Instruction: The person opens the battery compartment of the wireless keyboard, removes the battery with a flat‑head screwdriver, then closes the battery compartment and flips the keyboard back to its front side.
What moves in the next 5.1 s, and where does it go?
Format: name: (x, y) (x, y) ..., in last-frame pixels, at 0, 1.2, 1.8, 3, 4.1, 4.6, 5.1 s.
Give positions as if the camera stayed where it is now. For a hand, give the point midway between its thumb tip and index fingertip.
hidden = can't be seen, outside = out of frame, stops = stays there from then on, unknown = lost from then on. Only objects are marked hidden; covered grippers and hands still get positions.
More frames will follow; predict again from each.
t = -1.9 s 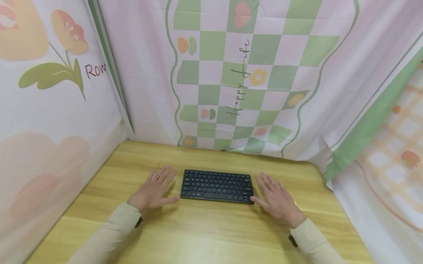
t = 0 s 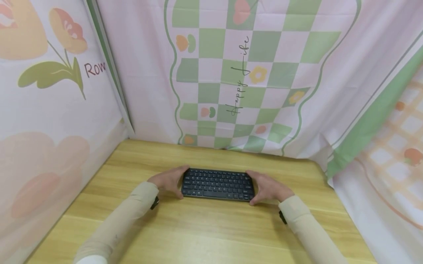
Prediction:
black wireless keyboard: (217, 184) (213, 175) (205, 159) (217, 155) (244, 173) (248, 184) (246, 185)
left hand: (195, 181) (193, 164) (200, 136) (230, 129) (220, 167) (222, 179) (223, 179)
right hand: (257, 187) (257, 183) (259, 171) (235, 128) (282, 163) (291, 185) (289, 187)

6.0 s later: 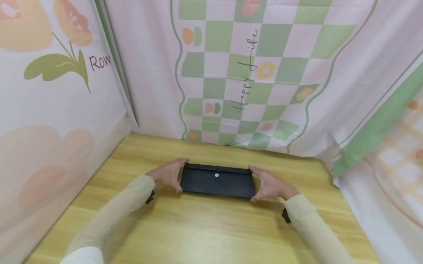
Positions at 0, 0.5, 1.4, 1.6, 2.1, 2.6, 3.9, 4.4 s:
right hand: (258, 182) (259, 185) (257, 173) (252, 173) (247, 175) (247, 173) (253, 171) (253, 165)

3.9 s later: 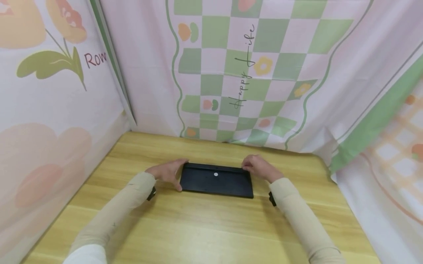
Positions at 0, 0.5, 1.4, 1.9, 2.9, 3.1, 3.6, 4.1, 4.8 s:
yellow-handled flat-head screwdriver: (287, 188) (287, 188) (287, 188) (287, 188) (279, 181) (278, 179) (273, 173) (259, 166) (250, 164)
right hand: (251, 168) (251, 162) (258, 162) (288, 175) (290, 185) (291, 182) (286, 175) (272, 169) (264, 166)

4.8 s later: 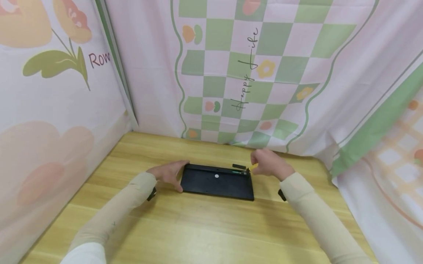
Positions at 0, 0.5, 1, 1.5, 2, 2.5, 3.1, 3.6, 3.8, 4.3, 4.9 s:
yellow-handled flat-head screwdriver: (253, 167) (248, 166) (254, 165) (257, 167) (260, 169) (271, 168) (291, 180) (290, 188) (290, 188) (293, 192) (293, 192)
right hand: (265, 168) (259, 164) (264, 166) (268, 168) (271, 170) (282, 170) (301, 182) (300, 192) (299, 192) (293, 186) (257, 173)

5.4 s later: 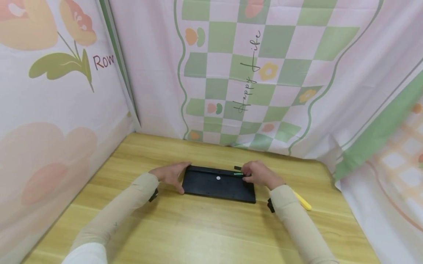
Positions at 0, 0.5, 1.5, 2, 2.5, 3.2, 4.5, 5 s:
small green battery: (239, 174) (238, 174) (259, 168) stops
right hand: (251, 176) (250, 176) (271, 169) (271, 170) (271, 172) (270, 169) (251, 168) (254, 167)

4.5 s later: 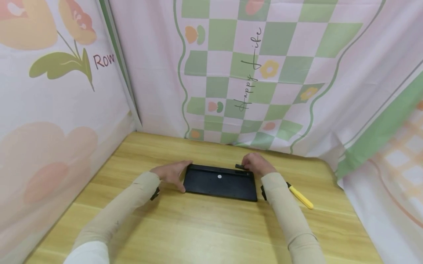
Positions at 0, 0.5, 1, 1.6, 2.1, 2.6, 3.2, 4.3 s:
small black battery cover: (241, 166) (244, 166) (243, 171) (243, 172) stops
right hand: (252, 166) (255, 165) (255, 169) (253, 171) (253, 175) (255, 177) (260, 180) (259, 187)

